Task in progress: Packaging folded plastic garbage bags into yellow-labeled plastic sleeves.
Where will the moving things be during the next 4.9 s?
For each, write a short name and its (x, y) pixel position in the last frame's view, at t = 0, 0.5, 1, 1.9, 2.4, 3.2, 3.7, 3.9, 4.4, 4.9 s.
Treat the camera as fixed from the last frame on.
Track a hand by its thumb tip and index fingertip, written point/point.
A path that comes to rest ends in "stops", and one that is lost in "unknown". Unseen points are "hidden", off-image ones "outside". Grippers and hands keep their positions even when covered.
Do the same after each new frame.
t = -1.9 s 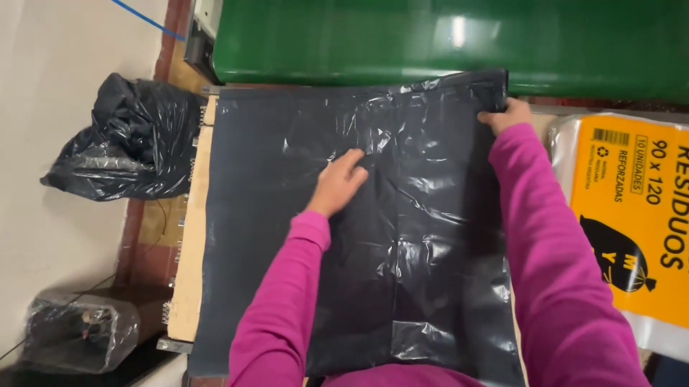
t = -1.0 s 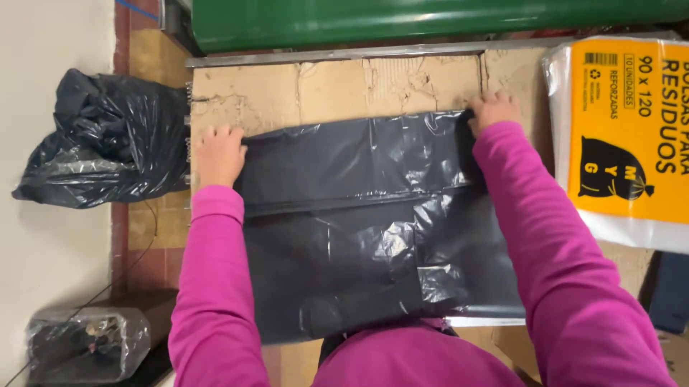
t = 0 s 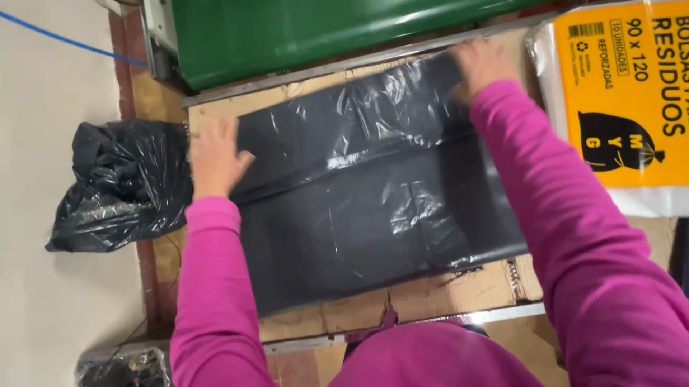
black garbage bag bundle: (371, 183) (366, 180) (366, 185) (399, 208) (405, 209) (415, 214) (465, 197) (472, 189) (519, 224) (520, 240)
left hand: (249, 156)/(233, 121) (252, 190)/(251, 178) (239, 143)/(230, 118) (301, 289)/(300, 267) (354, 223)/(334, 194) (354, 316)/(343, 306) (389, 193)/(386, 198) (405, 190)/(394, 191) (499, 176)/(491, 161) (656, 174)/(665, 152)
right hand: (457, 94)/(454, 54) (469, 133)/(460, 120) (472, 82)/(472, 56) (467, 249)/(472, 223) (433, 198)/(460, 159) (383, 288)/(374, 262) (469, 246)/(459, 241) (471, 257)/(471, 258) (594, 227)/(635, 194) (561, 251)/(555, 240)

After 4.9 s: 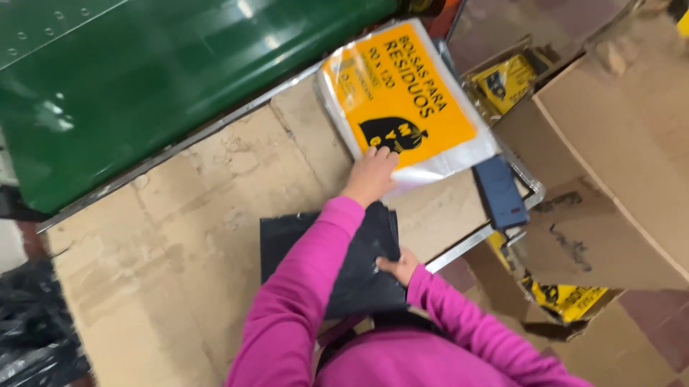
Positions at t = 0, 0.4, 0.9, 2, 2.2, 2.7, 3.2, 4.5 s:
black garbage bag bundle: (342, 263) (355, 266) (358, 263) (253, 195) (324, 193) (310, 308) (273, 268) (211, 314)
yellow-labeled plastic sleeve: hidden (401, 97) (391, 89) (113, 245) (126, 246) (129, 254) (122, 265) (167, 255)
left hand: (393, 181)/(391, 163) (398, 174)/(402, 155) (375, 142)/(377, 142) (163, 311)/(161, 306) (181, 301)/(178, 300) (183, 293)/(180, 291) (166, 329)/(159, 330) (168, 349)/(165, 352)
right hand: (376, 262)/(373, 253) (390, 267)/(386, 258) (395, 265)/(390, 260) (281, 215)/(289, 203) (351, 229)/(361, 210) (351, 304)/(352, 291) (309, 280)/(313, 267) (256, 279)/(262, 279)

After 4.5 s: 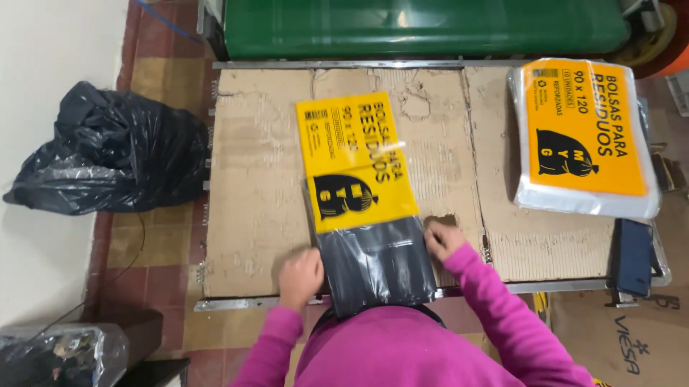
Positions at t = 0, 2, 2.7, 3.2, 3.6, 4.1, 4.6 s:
black garbage bag bundle: (371, 247) outside outside hidden hidden hidden hidden
yellow-labeled plastic sleeve: (358, 177) outside outside hidden hidden hidden hidden
stack of yellow-labeled sleeves: (581, 138) (581, 138) (581, 138) (581, 138) (581, 138) (564, 144) (491, 166)
stack of folded black bags: hidden (661, 140) (661, 140) (661, 140) (661, 140) (661, 140) (606, 141)
right hand: (427, 235)/(430, 238) outside outside outside outside (616, 188)/(659, 174) (632, 174)/(673, 167)

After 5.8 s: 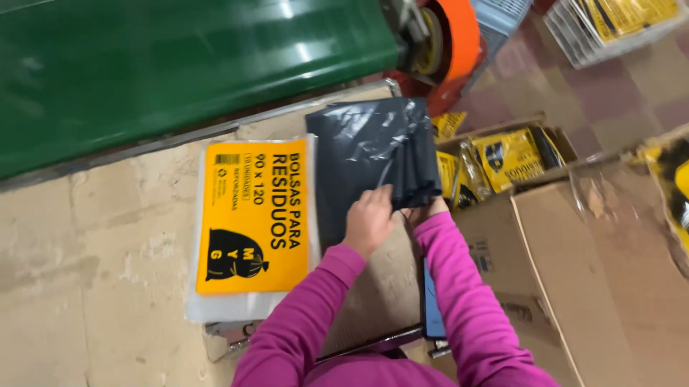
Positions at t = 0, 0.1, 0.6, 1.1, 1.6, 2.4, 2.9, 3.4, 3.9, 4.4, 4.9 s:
stack of yellow-labeled sleeves: (253, 228) (253, 228) (253, 228) (253, 228) (269, 210) (333, 182) (345, 178) stops
stack of folded black bags: (371, 167) (374, 166) (330, 231) (23, 312) (109, 307) stops
black garbage bag bundle: hidden hidden hidden hidden hidden hidden hidden (37, 302) (56, 330) (148, 325) (413, 379)
left hand: (396, 213)/(389, 186) (404, 214)/(398, 196) (314, 346)/(311, 331) (100, 341)/(92, 323) (220, 296)/(218, 273) (193, 324)/(197, 309) (143, 336)/(99, 312) (123, 331)/(107, 334) (72, 340)/(83, 336) (63, 291)/(46, 277) (311, 265)/(318, 259)
right hand: (424, 179)/(406, 176) (392, 181)/(377, 178) (230, 237)/(226, 222) (232, 250)/(228, 243) (325, 205)/(350, 204) (369, 178)/(384, 165) (296, 228)/(302, 217) (147, 370)/(147, 346) (147, 345)/(163, 315) (207, 337)/(220, 316) outside

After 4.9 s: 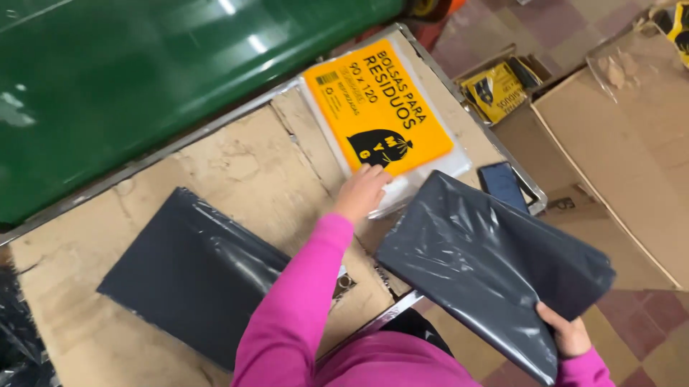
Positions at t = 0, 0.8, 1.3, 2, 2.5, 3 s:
black garbage bag bundle: (490, 269) (485, 276) (488, 264) (481, 280) (490, 240) (395, 243)
yellow-labeled plastic sleeve: (379, 116) (406, 122) (383, 137) (383, 145) (385, 146) (372, 152)
left hand: (381, 189)/(385, 181) (406, 176)/(407, 175) (389, 221)/(401, 195) (405, 203)/(400, 206) (375, 220)/(372, 214) (332, 222)/(332, 220)
right hand: (536, 305)/(531, 294) (543, 304)/(536, 293) (539, 291)/(529, 280) (541, 305)/(532, 295) (527, 277)/(528, 266) (460, 222)/(455, 216)

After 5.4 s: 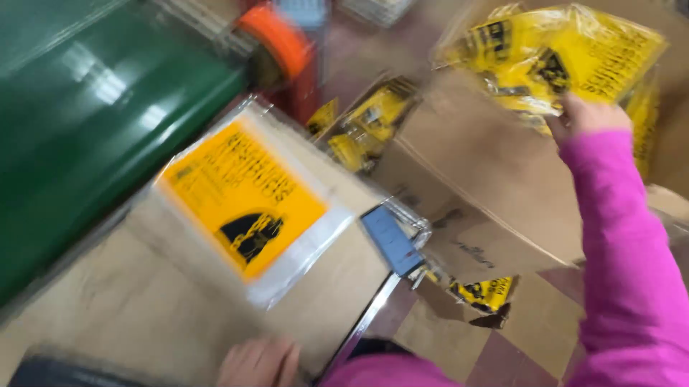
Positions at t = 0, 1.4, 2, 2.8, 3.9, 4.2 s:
black garbage bag bundle: hidden outside (355, 321) (377, 322) (364, 271) (321, 290)
yellow-labeled plastic sleeve: (248, 197) (248, 197) (248, 197) (243, 203) (241, 204) (236, 211)
right hand: (546, 117)/(557, 111) outside (396, 348)/(397, 336) (428, 338)/(426, 330) (402, 295)/(398, 288) (362, 315)/(353, 312)

